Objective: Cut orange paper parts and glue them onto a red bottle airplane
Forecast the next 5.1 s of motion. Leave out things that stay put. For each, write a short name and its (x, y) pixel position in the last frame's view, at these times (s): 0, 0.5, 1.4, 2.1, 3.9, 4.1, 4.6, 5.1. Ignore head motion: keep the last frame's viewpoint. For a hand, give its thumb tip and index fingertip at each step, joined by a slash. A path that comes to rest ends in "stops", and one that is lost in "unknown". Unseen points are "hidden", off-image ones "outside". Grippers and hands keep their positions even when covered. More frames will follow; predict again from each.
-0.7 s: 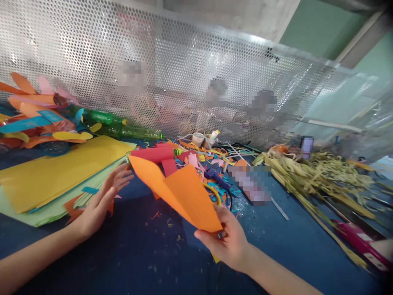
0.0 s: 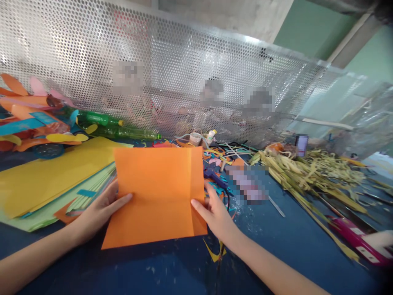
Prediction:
orange paper sheet: (157, 197) (159, 195) (149, 156) (134, 155) (132, 133) stops
red and yellow scissors: hidden hidden (199, 194) (197, 184) (183, 186) stops
right hand: (194, 199)/(195, 182) (196, 192)/(188, 190) (197, 180)/(201, 183) (194, 180)/(197, 185) (182, 191)/(173, 198) (180, 191)/(172, 197) (183, 188)/(172, 190) (184, 190)/(178, 196)

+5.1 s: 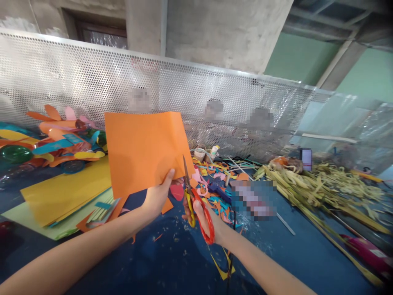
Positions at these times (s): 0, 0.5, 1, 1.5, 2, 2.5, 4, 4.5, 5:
orange paper sheet: (147, 153) (147, 153) (147, 153) (147, 153) (147, 153) (149, 153) (160, 158) (157, 157) (158, 160)
left hand: (173, 172)/(175, 176) (173, 171)/(175, 174) (173, 171)/(176, 178) (173, 171)/(177, 178) (173, 171)/(176, 178) (174, 171)/(176, 176) (182, 181)/(184, 190) (181, 180)/(184, 188) (180, 180)/(180, 180)

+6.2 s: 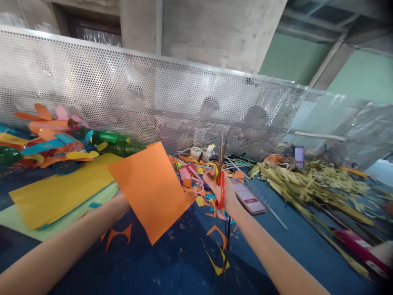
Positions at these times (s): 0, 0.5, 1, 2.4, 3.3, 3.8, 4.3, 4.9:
orange paper sheet: hidden (187, 197) (186, 167) (185, 177) (188, 176) (159, 153) (168, 152) (174, 158)
red and yellow scissors: (220, 176) (207, 213) (216, 185) (221, 177) (228, 173) (199, 191) (196, 195) (193, 200)
orange paper strip: hidden (184, 176) hidden (157, 177) (162, 180) (134, 143) (138, 154) (153, 162)
right hand: (203, 176)/(211, 178) (193, 190)/(181, 189) (196, 184)/(198, 176) (206, 178)/(212, 178) (213, 171)/(218, 172) (193, 187)/(189, 194) unknown

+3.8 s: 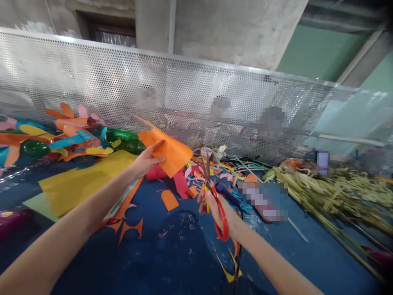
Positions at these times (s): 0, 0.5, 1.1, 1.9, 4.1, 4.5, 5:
orange paper sheet: (171, 152) (179, 152) (185, 158) (186, 162) (193, 167) stops
red and yellow scissors: (211, 193) (208, 197) (204, 202) stops
orange paper strip: (147, 141) (150, 152) (164, 160) (170, 165) (175, 170) stops
left hand: (167, 159)/(165, 141) (167, 165)/(165, 151) (173, 164)/(170, 145) (178, 169)/(175, 147) (182, 177)/(180, 148) stops

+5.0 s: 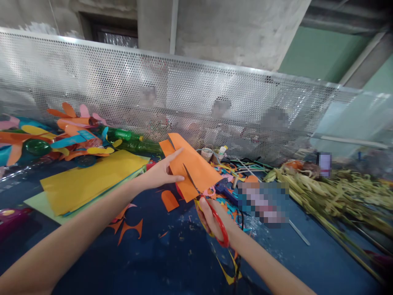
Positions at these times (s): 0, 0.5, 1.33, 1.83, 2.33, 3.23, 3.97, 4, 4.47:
orange paper sheet: (195, 167) (187, 162) (188, 168) (188, 167) (193, 167) (194, 168) (194, 173) (194, 174) (198, 174)
orange paper strip: (177, 170) (176, 170) (180, 175) (178, 174) (180, 173) (178, 170) (181, 179) (182, 180) (185, 184)
left hand: (185, 178)/(183, 148) (184, 178)/(181, 147) (187, 183)/(180, 148) (184, 174)/(185, 151) (185, 178)/(186, 152) (186, 175)/(183, 153) (188, 182)/(188, 153) (189, 183)/(189, 153) (190, 186)/(188, 151)

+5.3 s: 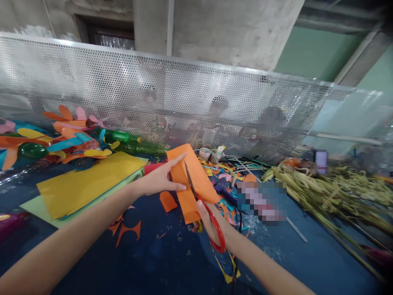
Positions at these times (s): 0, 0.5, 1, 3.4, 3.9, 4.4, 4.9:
orange paper sheet: (198, 175) (198, 175) (199, 172) hidden (129, 154) (127, 165) (127, 165)
red and yellow scissors: (199, 204) (199, 204) hidden (211, 194) (207, 194) (202, 189) (202, 189)
orange paper strip: (183, 187) (183, 187) (183, 187) hidden hidden (101, 130) (183, 200)
right hand: (195, 198)/(187, 215) (196, 199)/(190, 223) unknown

